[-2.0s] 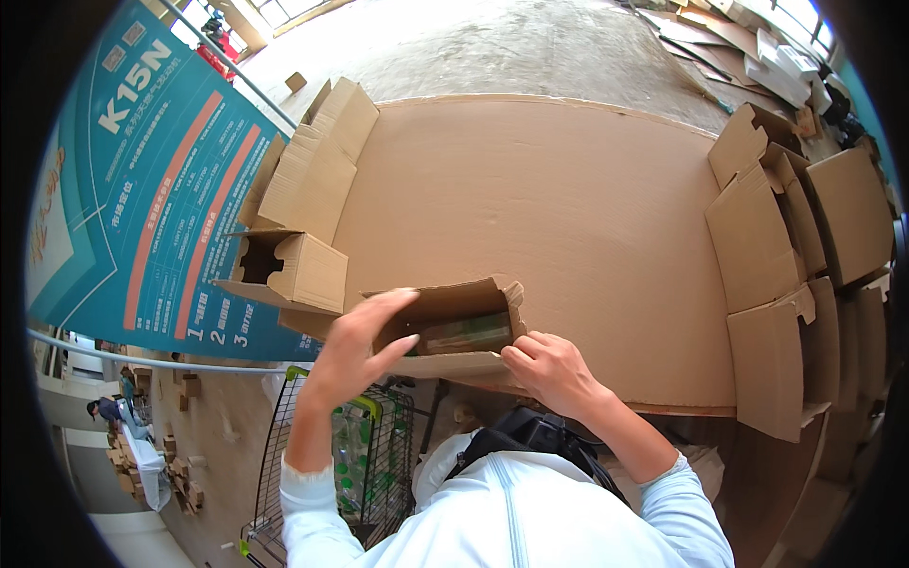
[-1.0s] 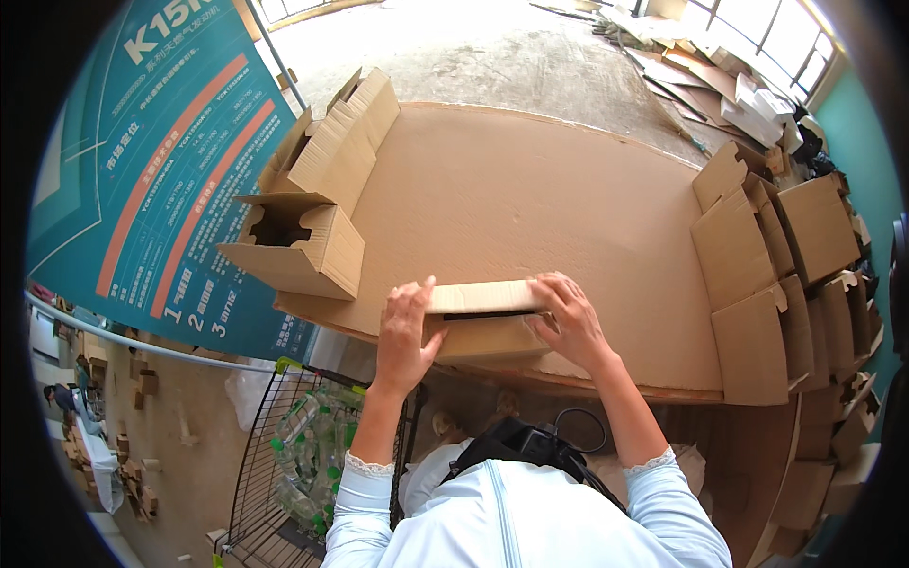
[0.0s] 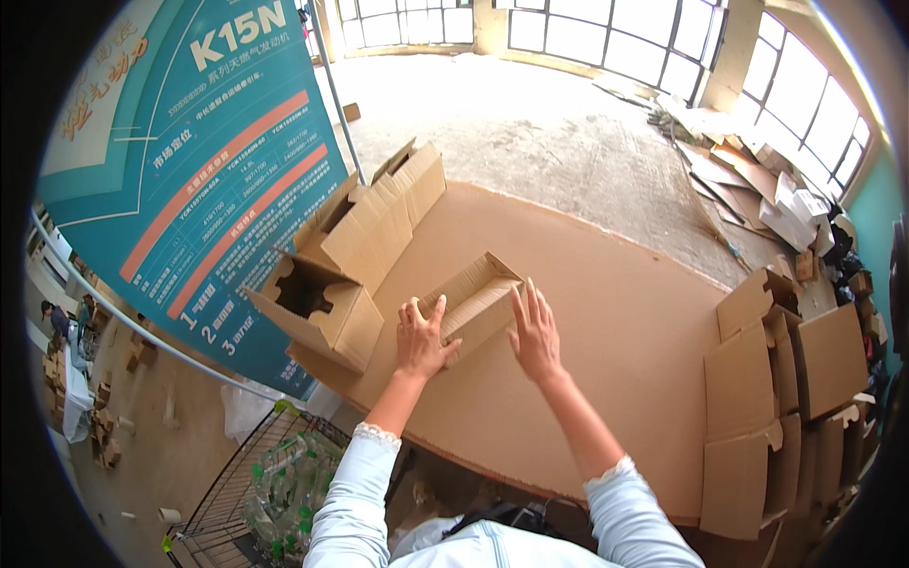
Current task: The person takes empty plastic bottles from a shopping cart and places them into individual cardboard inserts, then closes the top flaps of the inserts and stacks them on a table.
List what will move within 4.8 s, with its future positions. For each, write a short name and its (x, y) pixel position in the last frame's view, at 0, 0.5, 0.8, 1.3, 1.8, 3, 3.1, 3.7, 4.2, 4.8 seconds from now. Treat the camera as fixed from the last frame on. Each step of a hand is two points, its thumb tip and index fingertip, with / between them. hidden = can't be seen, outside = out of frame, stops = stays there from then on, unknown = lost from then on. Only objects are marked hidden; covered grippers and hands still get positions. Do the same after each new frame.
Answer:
small cardboard box: (469, 308) (457, 198) (448, 191) (441, 197) stops
cardboard box: (746, 376) (746, 376) (746, 376) (746, 376) (746, 376) (535, 417) (539, 419) (484, 423) (480, 417) (495, 421)
clear plastic bottle with green cap: hidden hidden hidden hidden hidden hidden hidden hidden (270, 515) (330, 433)
left hand: (454, 342)/(443, 297) (452, 225)/(431, 196) (448, 217)/(426, 189) (499, 417)/(507, 381) (446, 462)/(452, 438) (341, 490)/(339, 480) (307, 496)/(303, 488) (314, 527)/(306, 504) (292, 512)/(268, 501) (313, 478)/(286, 379)
right hand: (507, 335)/(514, 290) (519, 416)/(526, 385) unknown

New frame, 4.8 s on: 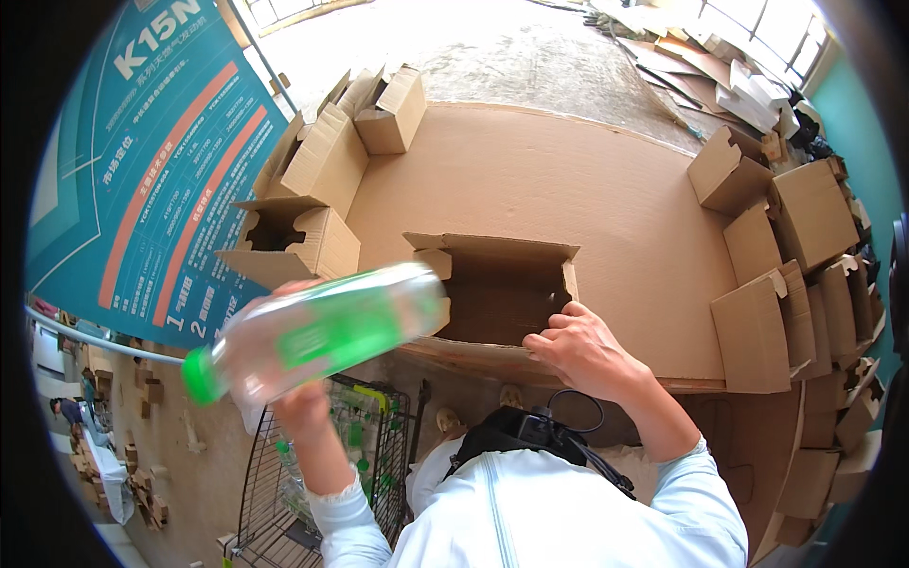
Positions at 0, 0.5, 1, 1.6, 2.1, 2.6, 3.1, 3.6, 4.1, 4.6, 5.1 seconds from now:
clear plastic bottle with green cap: (324, 331) (494, 316) (503, 317) hidden hidden (494, 301) (494, 301) (494, 301) (494, 301) (494, 301) hidden
clear plastic bottle with green cap: hidden hidden hidden hidden hidden (306, 431) (268, 355) (491, 330) (506, 337) (513, 324) hidden
left hand: (316, 386)/(269, 292) (472, 341)/(481, 315) (483, 309)/(498, 297) (305, 446)/(294, 438) (314, 416)/(309, 408) (313, 434)/(298, 426) (285, 400)/(264, 313) (469, 356)/(468, 320) (487, 335)/(482, 340) (423, 314)/(410, 257) (448, 296)/(405, 226)
right hand: (544, 357)/(542, 354) (537, 371)/(545, 367) (541, 360)/(548, 360) (568, 337)/(569, 329) (572, 337)/(574, 322) (555, 344)/(559, 334) (535, 364)/(537, 359) (530, 370)/(531, 364) (530, 369)/(533, 363) (562, 354)/(589, 299) (544, 301)/(578, 244)

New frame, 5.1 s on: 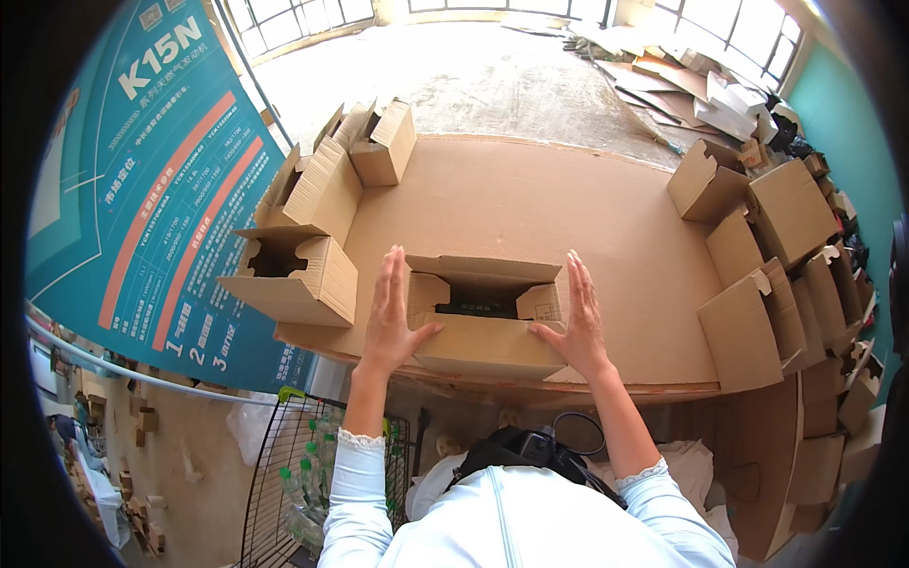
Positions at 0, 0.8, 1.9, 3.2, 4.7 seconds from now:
cardboard box: (483, 318) (489, 323) (401, 203) (380, 195) (375, 195)
cardboard box: (750, 328) (750, 328) (750, 328) (750, 328) (487, 302)
left hand: (445, 317)/(404, 252) (439, 362)/(471, 278) (406, 218)/(358, 200) (400, 250)/(391, 207) (348, 504)/(335, 500)
right hand: (535, 318)/(564, 262) (530, 367)/(538, 301) (486, 306)/(467, 265) (648, 345)/(668, 304) (542, 310)/(532, 303)

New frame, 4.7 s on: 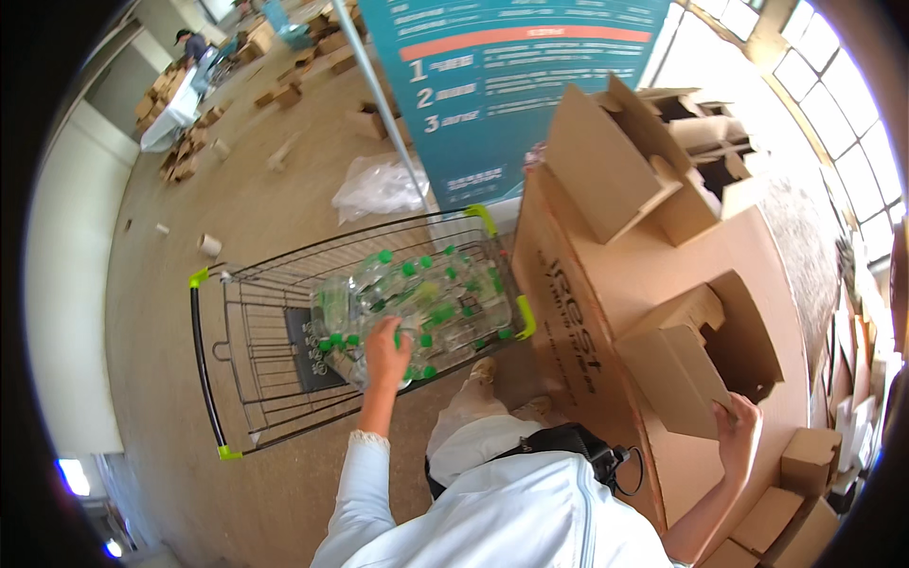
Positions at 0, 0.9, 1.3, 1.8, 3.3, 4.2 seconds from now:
cardboard box: (699, 355) (702, 356) (712, 360) (726, 366) (709, 355) (702, 332)
clear plastic bottle with green cap: hidden (367, 341) (373, 224) (779, 302) (727, 358) hidden
left hand: (406, 337)/(399, 322) (374, 362)/(359, 337) (365, 224)/(359, 201) (732, 287)/(757, 215) (680, 346)/(686, 336) (394, 358)/(396, 334)
right hand: (722, 408)/(726, 397) (708, 420)/(713, 410) (700, 409)/(717, 386) (646, 497)/(650, 506) (691, 444)/(704, 420) (663, 424)/(678, 391)

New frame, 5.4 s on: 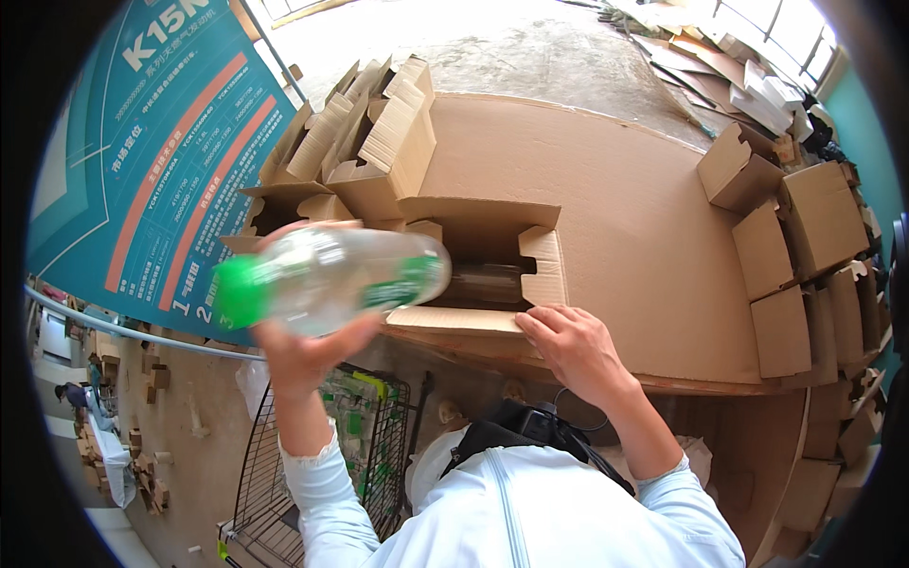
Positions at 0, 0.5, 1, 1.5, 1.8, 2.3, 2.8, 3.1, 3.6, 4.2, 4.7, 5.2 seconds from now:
cardboard box: (480, 270) (476, 276) (480, 278) (480, 272) (481, 280) (489, 279) (424, 257) (370, 258) stops
clear plastic bottle with green cap: (338, 280) (473, 312) (474, 305) hidden hidden hidden hidden hidden hidden hidden hidden hidden
left hand: (373, 321)/(312, 231) (456, 326)/(475, 294) (477, 305)/(478, 285) (421, 317)/(382, 245) (433, 267)/(398, 217) (434, 322)/(466, 236) (411, 330)/(393, 246) (379, 327)/(335, 266) (382, 312)/(331, 270) (358, 307)/(331, 263) (522, 323)/(531, 274) (581, 349)/(589, 314)
right hand: (538, 338)/(525, 320) (556, 342)/(550, 330) (553, 335)/(556, 318) (547, 284)/(565, 203) (538, 274)/(537, 237) (544, 336)/(535, 248) (502, 247)/(454, 208) (417, 229)/(373, 215) (412, 220)/(363, 212) (522, 311)/(508, 270) (800, 343)/(832, 321) (870, 334)/(868, 330)

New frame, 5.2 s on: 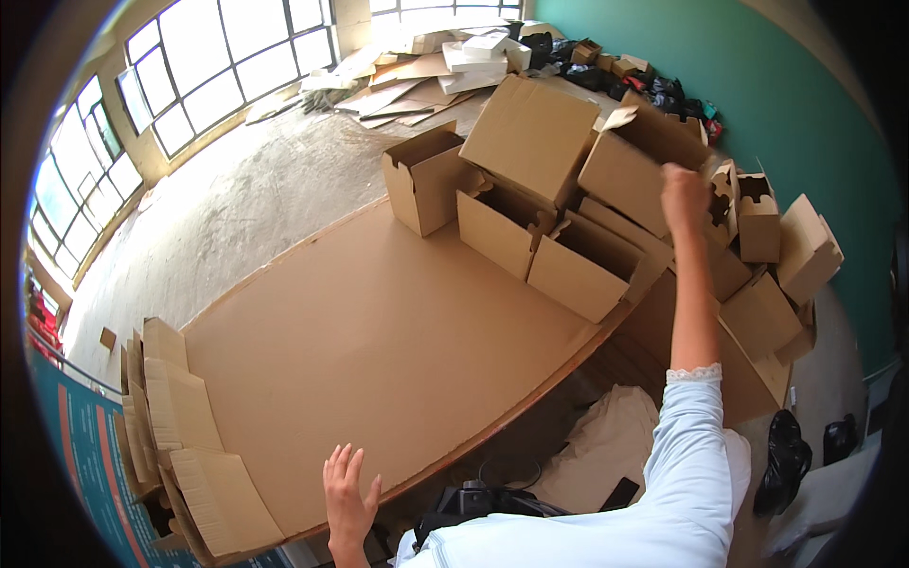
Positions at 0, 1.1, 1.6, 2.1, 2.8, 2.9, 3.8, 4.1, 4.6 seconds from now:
small cardboard box: (639, 163) (310, 416) (318, 419) (310, 432) (274, 488) (274, 488) (291, 457) (287, 470) (270, 467)
clear plastic bottle with green cap: hidden outside outside outside outside outside (289, 449) (327, 457) (280, 471)
left hand: (377, 479)/(359, 453) outside outside outside outside outside (298, 473)/(277, 436) (321, 479)/(313, 462) (267, 517)/(235, 493)
right hand: (675, 176)/(670, 175) (323, 408)/(307, 408) (347, 421)/(334, 419) (338, 434)/(319, 425) outside outside (343, 471)/(334, 466) (346, 472)/(336, 466) (328, 470)/(311, 439)

